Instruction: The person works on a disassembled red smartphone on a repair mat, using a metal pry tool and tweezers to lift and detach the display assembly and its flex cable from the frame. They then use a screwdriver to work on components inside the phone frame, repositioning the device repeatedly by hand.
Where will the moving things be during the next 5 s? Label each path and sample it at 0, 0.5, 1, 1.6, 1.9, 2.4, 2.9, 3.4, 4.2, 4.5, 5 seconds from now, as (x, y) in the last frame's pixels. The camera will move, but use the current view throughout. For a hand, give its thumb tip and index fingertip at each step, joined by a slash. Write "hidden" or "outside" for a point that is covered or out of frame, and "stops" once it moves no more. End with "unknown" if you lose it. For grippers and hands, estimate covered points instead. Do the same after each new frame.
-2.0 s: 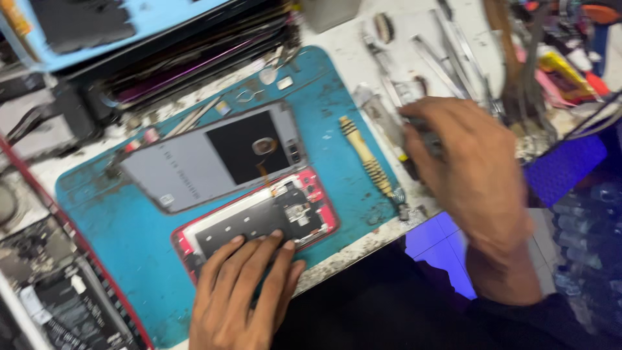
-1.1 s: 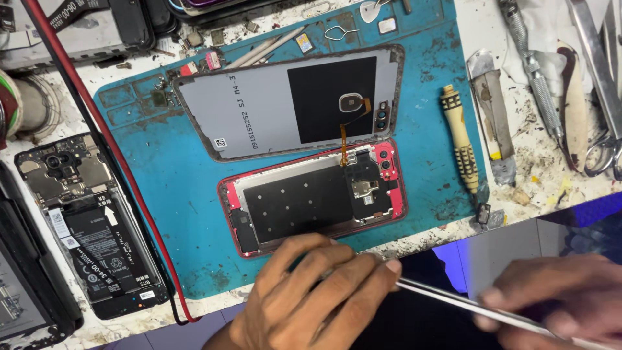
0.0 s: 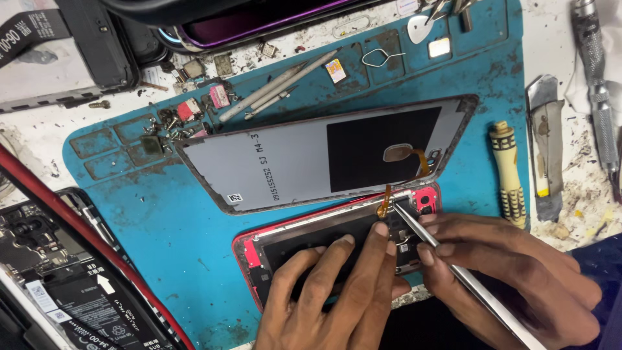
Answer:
long metal tweezers: (471, 280) (479, 279) (486, 284) (492, 281) (494, 280) (507, 282) (497, 292) (498, 288) (510, 291) (481, 298) (488, 304)
left hand: (392, 284)/(381, 256) (400, 286)/(382, 254) (409, 287)/(387, 254) (418, 277)/(396, 247) (420, 278)/(397, 243) (428, 282)/(397, 245) (409, 279)/(397, 246) (412, 281)/(397, 245) (415, 272)/(401, 247) (403, 280)/(397, 245) (428, 290)/(394, 248)
right hand: (422, 248)/(442, 229) (433, 262)/(450, 237) (428, 265)/(448, 241) (432, 251)/(458, 233) (430, 251)/(455, 228) (435, 255)/(460, 232) (419, 253)/(448, 224) (431, 264)/(453, 231) (428, 255)/(444, 227) (410, 258)/(437, 236) (417, 271)/(445, 249)

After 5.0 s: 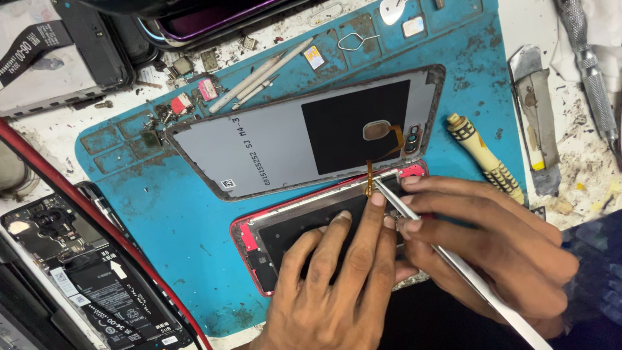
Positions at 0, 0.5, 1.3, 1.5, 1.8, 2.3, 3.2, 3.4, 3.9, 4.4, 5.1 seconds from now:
red smartphone frame: (330, 227) (329, 227) (331, 227) (331, 227) (330, 227) (331, 227) (336, 223) (336, 223) (335, 223) (341, 224) (344, 242)
long metal tweezers: (463, 266) (477, 266) (486, 253) (495, 248) (498, 244) (500, 242) (513, 262) (507, 264) (505, 265) (526, 281) (499, 243)
left hand: (411, 261)/(379, 223) (398, 248)/(376, 218) (415, 258)/(379, 221) (415, 259)/(378, 220) (417, 261)/(380, 222) (413, 265)/(381, 223) (402, 224)/(391, 199) (403, 225)/(388, 197) (403, 227)/(386, 194) (419, 237)/(407, 219) outside
right hand: (397, 241)/(419, 216) (407, 234)/(429, 206) (412, 217)/(434, 191) (420, 219)/(438, 194) (429, 214)/(442, 196) (432, 213)/(443, 194) (439, 245)/(451, 216) (435, 243)/(454, 215) (434, 239)/(448, 214) (441, 259)/(463, 230) (524, 250)/(499, 231)

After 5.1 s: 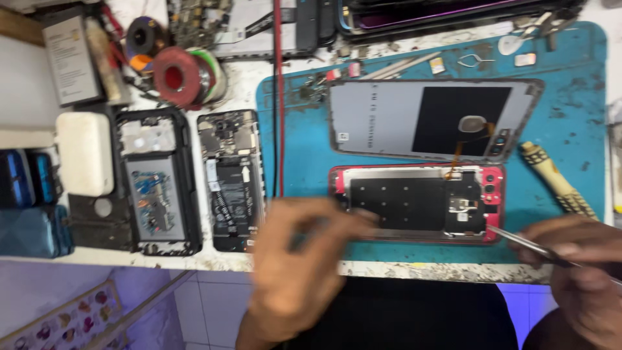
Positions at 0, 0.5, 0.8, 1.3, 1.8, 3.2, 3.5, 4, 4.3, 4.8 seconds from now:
grey phone cover with flex cable: (431, 119) (431, 119) (431, 119) (431, 119) (431, 119) (431, 119) (424, 121) (425, 149) (449, 157) (483, 118)
long metal tweezers: (559, 259) (560, 273) (551, 266) (544, 244) (532, 219) outside (617, 163) outside outside outside
left hand: (345, 232)/(364, 218) (287, 147)/(283, 134) (272, 150)/(269, 138) (456, 241)/(433, 207) (445, 240)/(429, 218) (367, 202)/(376, 168) (331, 143)/(339, 89) (357, 199)/(374, 150) (402, 228)/(421, 193) unknown
right hand: (584, 268)/(563, 248) (523, 255)/(535, 245) (506, 233)/(523, 220) (483, 205)/(517, 185) (478, 199)/(506, 171) (557, 221)/(602, 219) (541, 148)/(584, 145) (572, 185)/(620, 195) (599, 226)/outside (611, 192)/outside

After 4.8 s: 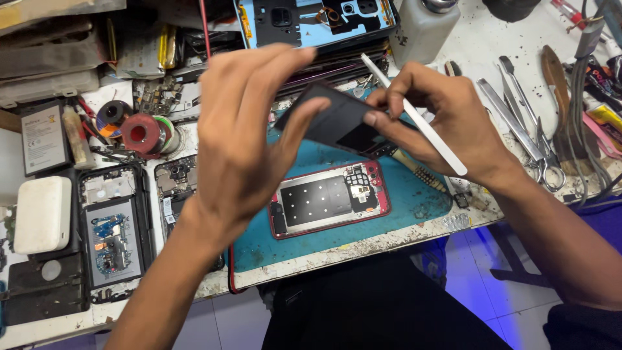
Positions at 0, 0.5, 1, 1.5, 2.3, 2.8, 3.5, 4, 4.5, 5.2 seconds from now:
red smartphone frame: (328, 199) (328, 193) (325, 199) (326, 201) (326, 201) (326, 201) (324, 191) (322, 188) (315, 182) (268, 181)
grey phone cover with flex cable: (340, 122) (400, 105) (410, 157) (316, 34) hidden hidden hidden hidden hidden hidden
long metal tweezers: (414, 115) (490, 122) (544, 145) (438, 110) hidden hidden hidden hidden hidden hidden
cream-handled screwdriver: (418, 169) (418, 169) (418, 169) (418, 169) (418, 169) (418, 169) (418, 169) (474, 134) (462, 163) (453, 163)
small dark rectangular phone component: (461, 200) (461, 200) (461, 200) (461, 200) (461, 200) (461, 200) (461, 200) (437, 188) (413, 176) (403, 181)
left hand: (325, 112)/(308, 78) (383, 295)/(371, 176) (368, 228)/(346, 160) (287, 86)/(285, 91) (222, 195)/(218, 167) (260, 220)/(253, 201) (331, 219)/(320, 177) (325, 211)/(313, 173) (329, 209)/(312, 170) (268, 170)/(264, 150)
right hand: (374, 122)/(397, 116) (438, 114)/(466, 109) (468, 149)/(510, 141) (351, 154)/(418, 44) unknown

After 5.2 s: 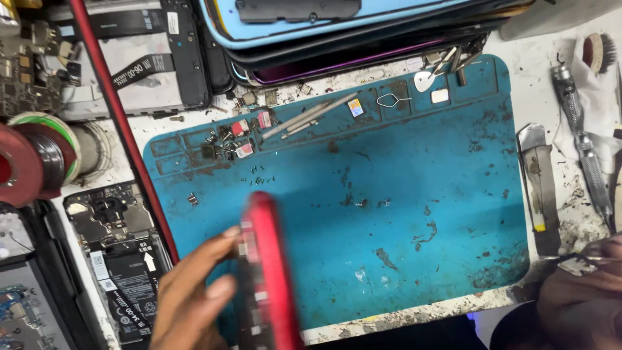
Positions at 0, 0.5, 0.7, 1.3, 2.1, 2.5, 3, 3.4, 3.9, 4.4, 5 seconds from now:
red smartphone frame: (269, 277) (341, 252) (342, 255) (338, 259) (342, 268) (349, 333) outside outside outside (328, 312) (333, 308)
cream-handled screwdriver: (586, 262) (582, 269) (573, 266) (557, 253) (538, 308) (531, 320) (522, 269) (499, 300) (515, 309) (533, 319) (542, 292)
small dark rectangular phone component: (481, 258) (471, 267) (450, 254) (443, 249) (438, 257) (435, 271) (431, 288) (429, 296) (426, 306) (422, 319) (436, 289)
left hand: (269, 266)/(259, 217) (368, 308)/(352, 255) (377, 309)/(361, 257) (381, 321)/(366, 254) outside/(395, 293) (457, 310)/(518, 264) outside/(484, 282) outside/(508, 244) outside/(502, 223) (421, 323)/(455, 223) (424, 312)/(455, 210)
right hand: (598, 245)/(584, 235) (567, 256)/(557, 249) (543, 261)/(542, 247) (530, 248)/(530, 232) (482, 278)/(524, 236) (487, 294)/(572, 330) (556, 267)/(522, 260) (568, 323)/(558, 328) (545, 303)/(557, 341) (569, 323)/outside (595, 349)/(575, 333)

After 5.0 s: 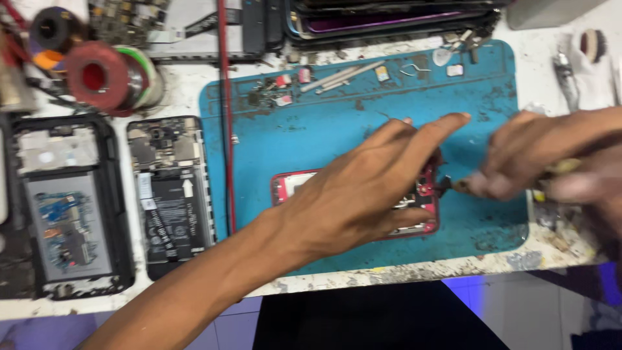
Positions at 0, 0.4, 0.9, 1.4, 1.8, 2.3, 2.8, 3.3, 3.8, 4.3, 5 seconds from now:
red smartphone frame: (355, 204) (367, 196) (372, 198) (372, 198) (375, 192) (374, 188) (371, 190) (379, 189) (376, 192) (388, 188) (382, 191)
cream-handled screwdriver: (530, 178) (496, 158) (582, 100) (509, 106) (521, 97) (511, 98) (518, 169) (513, 180) (515, 166) (521, 154) (513, 164)
small dark rectangular phone component: (443, 185) (449, 181) (455, 152) (459, 142) (446, 153) (450, 153) (446, 168) hidden hidden hidden hidden
left hand: (431, 224)/(462, 116) (429, 216)/(465, 113) (410, 145)/(443, 78) (362, 109)/(383, 51) (418, 216)/(402, 182) (416, 224)/(396, 186) (424, 205)/(419, 164) (453, 188)/(482, 142) (467, 183)/(474, 101) (465, 175)/(478, 98) (469, 192)/(490, 95)
right hand: (572, 227)/(553, 198) (506, 185)/(508, 130) (546, 122)/(533, 92) (502, 126)/(527, 68) (491, 122)/(487, 97) (477, 136)/(472, 110) (510, 171)/(527, 150) (522, 168)/(514, 143) (542, 206)/(535, 190) (547, 170)/(542, 173) (550, 177)/(547, 155)

